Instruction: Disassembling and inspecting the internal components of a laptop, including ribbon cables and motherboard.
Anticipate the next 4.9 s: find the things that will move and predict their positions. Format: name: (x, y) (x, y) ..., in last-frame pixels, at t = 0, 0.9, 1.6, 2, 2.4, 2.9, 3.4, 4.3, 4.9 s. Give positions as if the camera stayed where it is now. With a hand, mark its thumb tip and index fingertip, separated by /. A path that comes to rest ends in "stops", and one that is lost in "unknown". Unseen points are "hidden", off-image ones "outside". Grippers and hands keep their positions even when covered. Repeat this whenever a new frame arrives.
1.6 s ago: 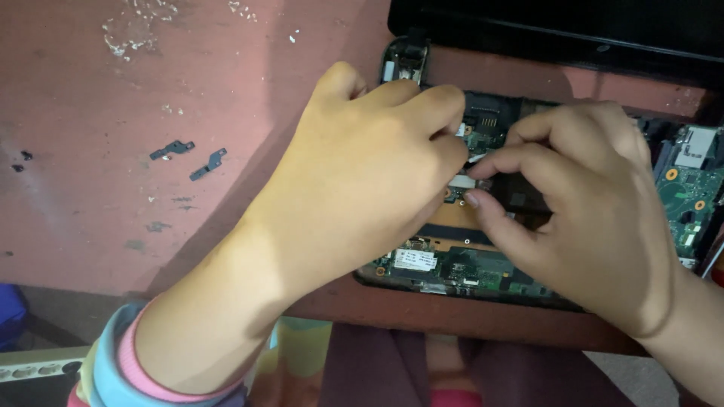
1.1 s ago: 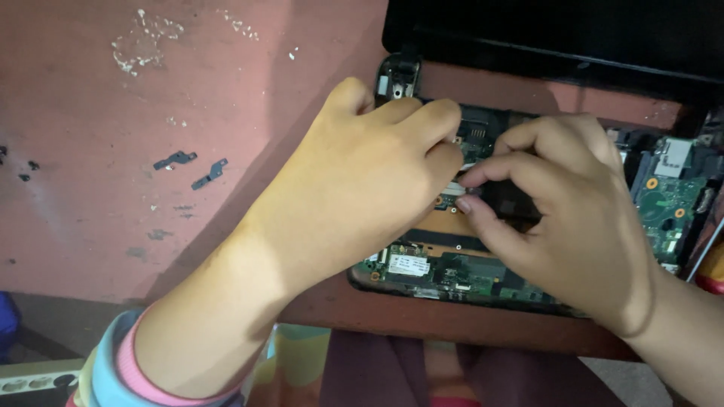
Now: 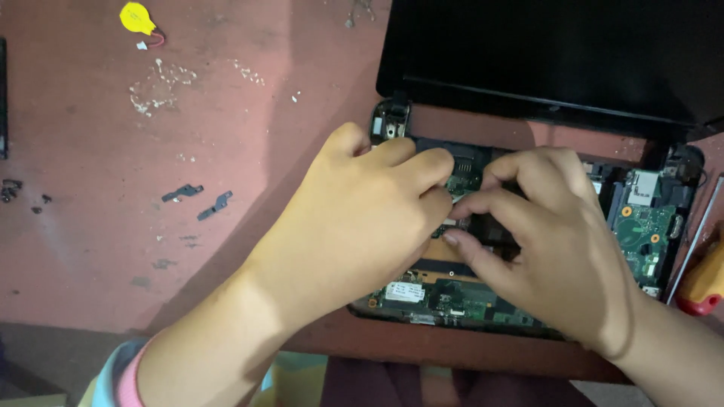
left hand: (446, 224)/(426, 207) (430, 195)/(425, 200) (430, 213)/(424, 200) (436, 219)/(426, 202) (426, 198)/(430, 195) (406, 212)/(420, 218) (400, 221)/(425, 210) (427, 183)/(423, 186) (430, 187)/(430, 196)
right hand: (458, 239)/(464, 217) (479, 213)/(476, 192) (462, 235)/(470, 213) (462, 235)/(469, 218) (477, 209)/(474, 194) (471, 208)/(465, 200) (465, 200)/(464, 186) (476, 197)/(477, 189) (479, 199)/(481, 196)

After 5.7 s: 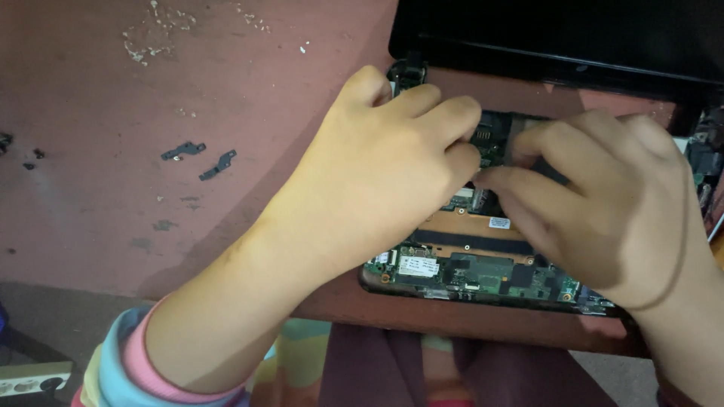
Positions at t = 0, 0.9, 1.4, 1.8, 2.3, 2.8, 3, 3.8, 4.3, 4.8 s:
left hand: (450, 157)/(446, 164) (452, 157)/(444, 165) (455, 152)/(452, 157) (454, 149)/(449, 157) (457, 164)/(453, 154) (460, 160)/(459, 155) (462, 157)/(461, 159) (459, 162)/(458, 153) (454, 164)/(445, 161) (446, 168)/(455, 165)
right hand: (510, 174)/(503, 170) (509, 171)/(497, 165) (507, 178)/(494, 168) (509, 178)/(494, 169) (509, 177)/(487, 166) (505, 168)/(496, 159) (505, 166)/(498, 163) (499, 161)/(503, 149) (496, 163)/(500, 159) (496, 158)/(503, 157)

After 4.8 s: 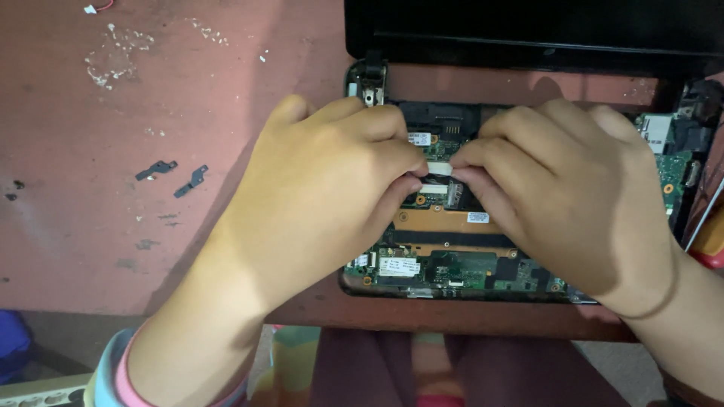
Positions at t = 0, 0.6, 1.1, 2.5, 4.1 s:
white ribbon cable: (439, 168) (427, 175) hidden hidden (440, 192)
left hand: (407, 172)/(417, 168) (405, 170)/(405, 179) (414, 171)/(412, 168) (423, 168)/(415, 173) (425, 150)/(411, 146)
right hand: (463, 157)/(470, 155) (463, 162)/(462, 161) (476, 166)/(460, 165) (472, 167)/(467, 168) (482, 148)/(470, 137)

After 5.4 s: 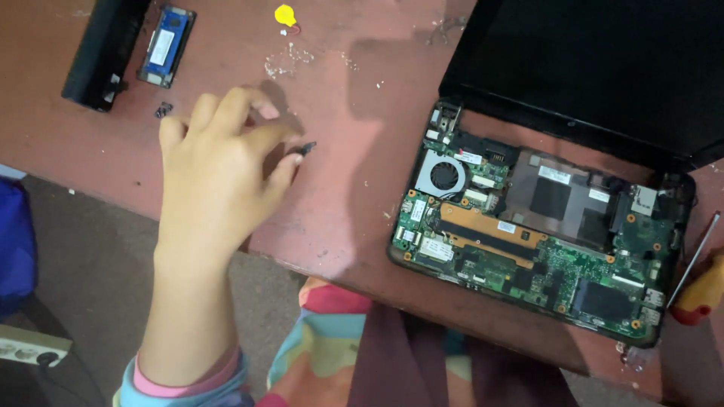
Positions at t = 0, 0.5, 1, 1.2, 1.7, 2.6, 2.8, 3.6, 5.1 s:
small black metal bracket: (304, 149) hidden hidden hidden (473, 289) (466, 285) (464, 285) (458, 282) hidden
left hand: (295, 158)/(295, 135) (310, 169)/(310, 163) (428, 268)/(436, 256) (440, 272)/(448, 265) (456, 282)/(461, 281) (448, 280)/(453, 276) (450, 279)/(455, 276) (446, 278)/(453, 275) (427, 289)/(439, 285)

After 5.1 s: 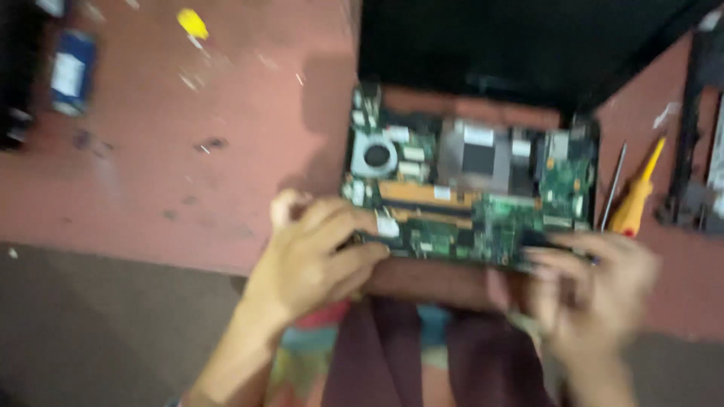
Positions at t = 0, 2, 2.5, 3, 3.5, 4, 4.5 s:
yellow screwdriver with red cap: (636, 198) hidden (609, 321) (605, 322) (586, 319) (566, 313) (536, 264)
tiny screw: hidden hidden (441, 252) (439, 255) (433, 256) (423, 251) hidden
left hand: (377, 259)/(387, 253) (292, 197)/(292, 194) (431, 248)/(432, 243) (432, 255)/(434, 249) (424, 258)/(432, 250) (414, 253)/(420, 244) (384, 258)/(379, 235)

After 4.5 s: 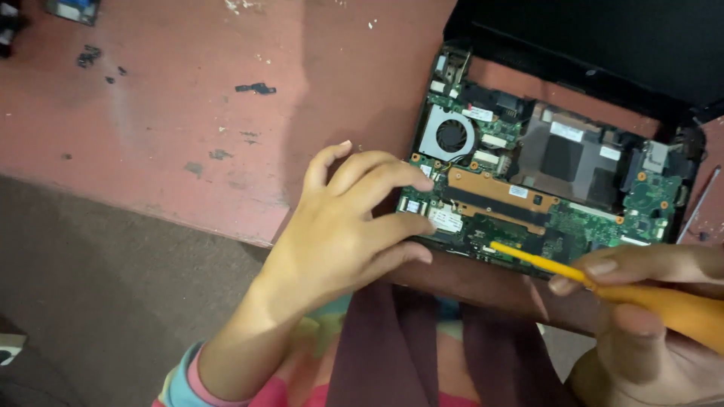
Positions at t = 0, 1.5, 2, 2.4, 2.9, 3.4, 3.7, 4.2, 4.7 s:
yellow screwdriver with red cap: (628, 294) (578, 313) hidden hidden hidden (522, 304) (548, 289) (513, 284) (536, 286)
left hand: (427, 254)/(425, 226) (602, 394)/(651, 341) (629, 325)/(614, 321) (579, 309)/(613, 314) (576, 334)/(564, 288) (600, 347)/(604, 340) (596, 330)/(609, 332) (594, 383)/(583, 345) (585, 379)/(566, 388)
right hand: (637, 318)/(619, 272) (662, 247)/(684, 230) (711, 241)/(695, 238) (718, 239)/(717, 205) (710, 239)/(703, 212) (709, 244)/(700, 209) (701, 243)/(689, 217) (702, 244)/(698, 206) (702, 245)/(698, 204)

